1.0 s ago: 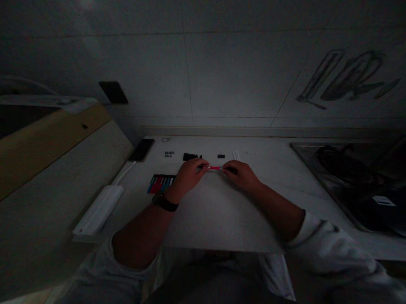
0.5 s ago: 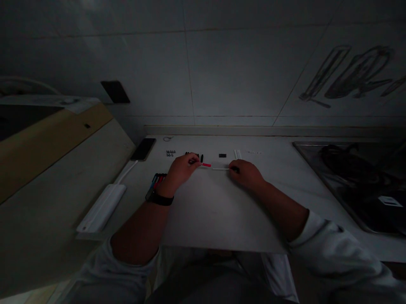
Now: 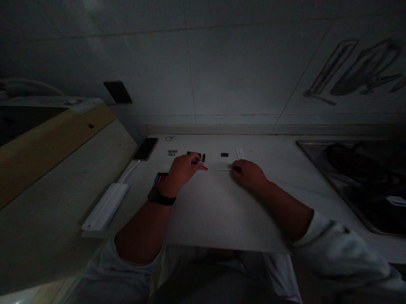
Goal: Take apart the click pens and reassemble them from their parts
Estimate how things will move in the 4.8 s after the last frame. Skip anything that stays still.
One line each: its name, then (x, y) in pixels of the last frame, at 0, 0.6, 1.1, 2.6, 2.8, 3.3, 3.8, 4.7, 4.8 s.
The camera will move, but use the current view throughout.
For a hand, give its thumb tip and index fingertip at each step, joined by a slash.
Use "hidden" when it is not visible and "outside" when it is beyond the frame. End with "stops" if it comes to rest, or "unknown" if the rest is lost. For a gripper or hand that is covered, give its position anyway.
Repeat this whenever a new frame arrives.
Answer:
red pen barrel: (200, 165) (200, 166) (190, 174) (177, 186) (176, 182) stops
white ink refill: (224, 170) (223, 169) (223, 169) (221, 167) (220, 166) (233, 158) (240, 156) (248, 143) (248, 149)
black pen grip section: (237, 169) (237, 169) (237, 169) (237, 168) (237, 168) (221, 170) (214, 171) stops
left hand: (202, 164)/(200, 162) (204, 166)/(201, 162) (194, 165)/(191, 164) (181, 177)/(180, 176) (179, 178)/(178, 176) (219, 175)/(214, 169) stops
right hand: (234, 171)/(233, 170) (234, 171)/(232, 170) (233, 171)/(232, 170) (232, 170)/(231, 170) (230, 168)/(228, 169) (224, 167)/(224, 168) (229, 161)/(230, 162) (248, 152)/(249, 147) (250, 156)/(249, 151)

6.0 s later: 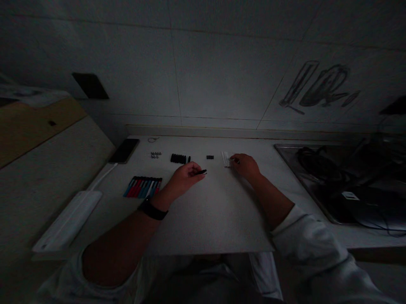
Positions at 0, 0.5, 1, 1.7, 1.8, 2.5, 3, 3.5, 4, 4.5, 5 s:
black pen grip section: (200, 172) (200, 169) (196, 161) (188, 154) (188, 154) (184, 152) (199, 171) (204, 170) (205, 169) (205, 169) (208, 166)
small pen spring: hidden (205, 170) (217, 146) (214, 156) stops
left hand: (204, 176)/(201, 173) (204, 173)/(200, 169) (199, 165)/(198, 164) (191, 158)/(189, 158) (191, 158)/(189, 157) (186, 154)/(185, 154) (200, 174)/(200, 172) (198, 172)/(199, 168) stops
right hand: (233, 162)/(230, 159) (205, 174)/(205, 172) (219, 145)/(219, 146) (216, 155)/(217, 155) (216, 155)/(217, 155) (217, 156)/(216, 155) (205, 167)/(206, 171) (209, 168)/(210, 174) (209, 166)/(210, 174) (206, 173)/(207, 169) (211, 168)/(210, 166)

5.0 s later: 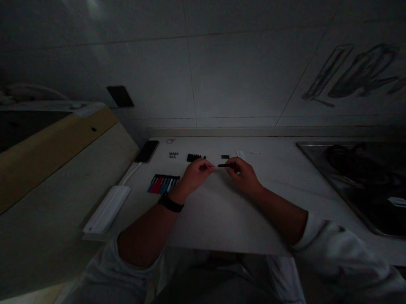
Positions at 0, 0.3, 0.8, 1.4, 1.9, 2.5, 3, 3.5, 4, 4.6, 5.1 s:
black pen grip section: (224, 165) (225, 166) (223, 168) (223, 168) (222, 175) (203, 159) stops
silver pen tip cone: (212, 166) (185, 151) (171, 157) stops
left hand: (214, 168)/(213, 168) (184, 153)/(186, 152) (169, 158)/(171, 158) (174, 156)/(177, 155) (219, 182)/(230, 168) (207, 164)/(211, 156) (206, 163)/(209, 160) (204, 163)/(208, 160) (204, 163)/(209, 157) (213, 169)/(216, 167) (219, 188)/(219, 185)
right hand: (226, 168)/(226, 165) (227, 168)/(226, 165) (226, 170)/(225, 168) (226, 169)/(224, 166) (224, 175)/(221, 163) (226, 171)/(223, 164) (226, 171)/(221, 167) (225, 171)/(221, 170) (226, 171)/(222, 169) (230, 169)/(227, 167) (231, 183)/(227, 180)

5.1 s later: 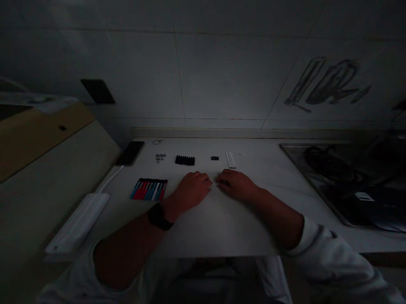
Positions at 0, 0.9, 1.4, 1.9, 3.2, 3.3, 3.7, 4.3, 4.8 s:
red pen barrel: (163, 190) (163, 190) (163, 190) (163, 190) (163, 190) (169, 192) (172, 189) (207, 185) (219, 172)
left hand: (209, 190)/(209, 187) (209, 190)/(209, 187) (209, 191)/(210, 187) (209, 191)/(210, 186) (164, 191)/(164, 182) (167, 191)/(165, 184) (177, 191)/(172, 190) (208, 187)/(205, 183) (210, 177)/(209, 170)
right hand: (220, 185)/(217, 182) (219, 185)/(217, 184) (219, 184)/(217, 185) (218, 183)/(217, 183) (219, 183)/(217, 183) (219, 183)/(217, 183) (219, 184)/(217, 183) (215, 184)/(210, 180) (218, 176)/(217, 173)

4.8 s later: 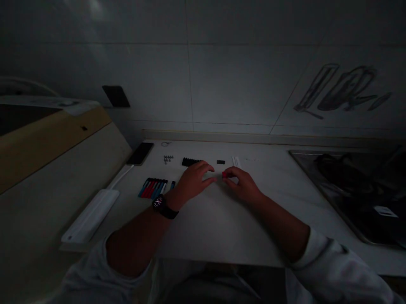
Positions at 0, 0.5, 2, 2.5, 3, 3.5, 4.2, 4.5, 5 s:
red pen barrel: (225, 176) (222, 180) (227, 196) stops
black pen grip section: (200, 164) (200, 164) (200, 164) (200, 164) (204, 164) (216, 162) (218, 172) stops
silver pen tip cone: (166, 163) (166, 163) hidden (192, 162) (189, 157) (197, 160) (211, 171) stops
left hand: (216, 180)/(214, 174) (222, 184)/(221, 180) (167, 164)/(167, 165) (195, 163)/(193, 162) (189, 155)/(187, 155) (198, 161)/(196, 159) (211, 174)/(209, 172) stops
right hand: (224, 179)/(223, 177) (220, 183)/(221, 182) (230, 197)/(228, 195) (216, 173)/(210, 167) (209, 166)/(202, 163) (216, 166)/(213, 164) (221, 175)/(220, 172) stops

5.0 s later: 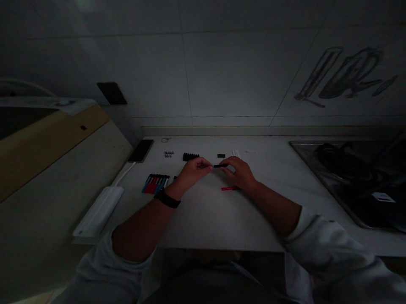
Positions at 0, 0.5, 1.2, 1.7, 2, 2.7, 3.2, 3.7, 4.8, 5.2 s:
small pen spring: (225, 155) (225, 155) (225, 155) (225, 155) (225, 155) (225, 155) (226, 156) (226, 156) (218, 157) (216, 157)
right hand: (221, 168)/(219, 166) (221, 168)/(220, 168) (222, 170)/(221, 165) (222, 170)/(222, 168) (223, 170)/(221, 168) (231, 151)/(228, 149) (228, 158)/(226, 156) (229, 158)/(226, 158) (218, 161)/(219, 159) (218, 160)/(216, 158)

